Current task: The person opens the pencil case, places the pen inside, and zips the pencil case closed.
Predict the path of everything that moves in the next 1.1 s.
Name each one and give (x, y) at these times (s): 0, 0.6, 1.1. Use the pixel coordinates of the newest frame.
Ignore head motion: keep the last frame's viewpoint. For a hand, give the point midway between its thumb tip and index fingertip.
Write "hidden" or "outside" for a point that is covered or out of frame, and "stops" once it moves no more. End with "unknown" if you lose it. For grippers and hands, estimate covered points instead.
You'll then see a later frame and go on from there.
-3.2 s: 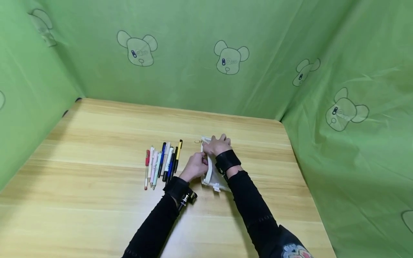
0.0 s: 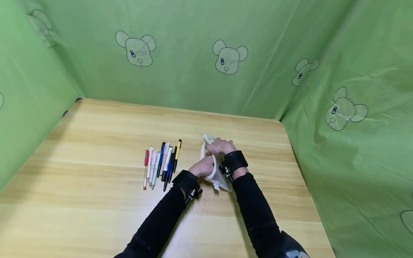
left hand: (222, 165) (221, 167) (209, 159)

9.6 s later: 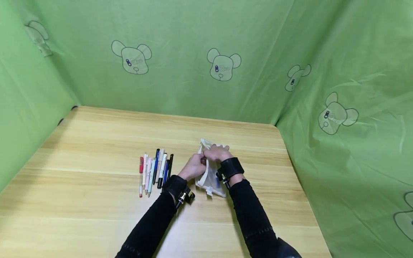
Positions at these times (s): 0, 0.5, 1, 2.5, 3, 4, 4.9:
left hand: (209, 166) (211, 164) (212, 164) (214, 173) (215, 174) (217, 169) (206, 163)

